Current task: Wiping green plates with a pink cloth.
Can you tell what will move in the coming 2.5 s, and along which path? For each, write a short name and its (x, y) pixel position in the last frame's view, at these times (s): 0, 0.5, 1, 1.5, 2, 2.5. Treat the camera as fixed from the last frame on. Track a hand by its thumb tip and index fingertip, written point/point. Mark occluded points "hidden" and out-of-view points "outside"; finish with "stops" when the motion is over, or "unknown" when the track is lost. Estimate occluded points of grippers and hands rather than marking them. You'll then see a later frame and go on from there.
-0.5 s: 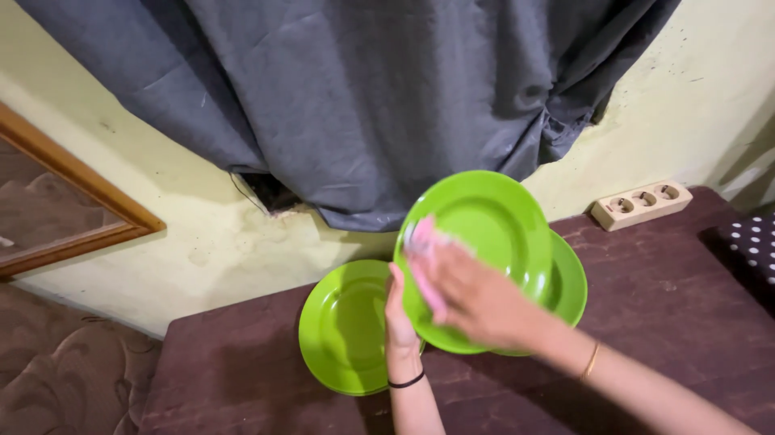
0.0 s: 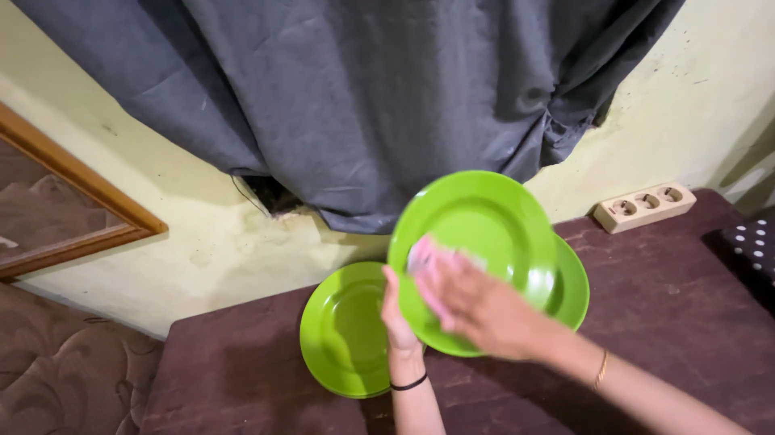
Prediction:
green plate: (473, 263) (449, 251) (477, 263) (434, 254) (442, 259) (449, 268)
pink cloth: (435, 273) (443, 272) (460, 232) (492, 190) (558, 205) (538, 221)
left hand: (380, 271)/(410, 246) (364, 270)/(397, 244) (379, 273)/(409, 249) (338, 278)/(369, 246) (355, 282)/(380, 255) (366, 275)/(384, 261)
right hand: (440, 318)/(419, 270) (447, 317)/(427, 269) (444, 272)/(439, 213) (492, 229)/(482, 188) (564, 200)/(544, 180) (596, 184)/(520, 199)

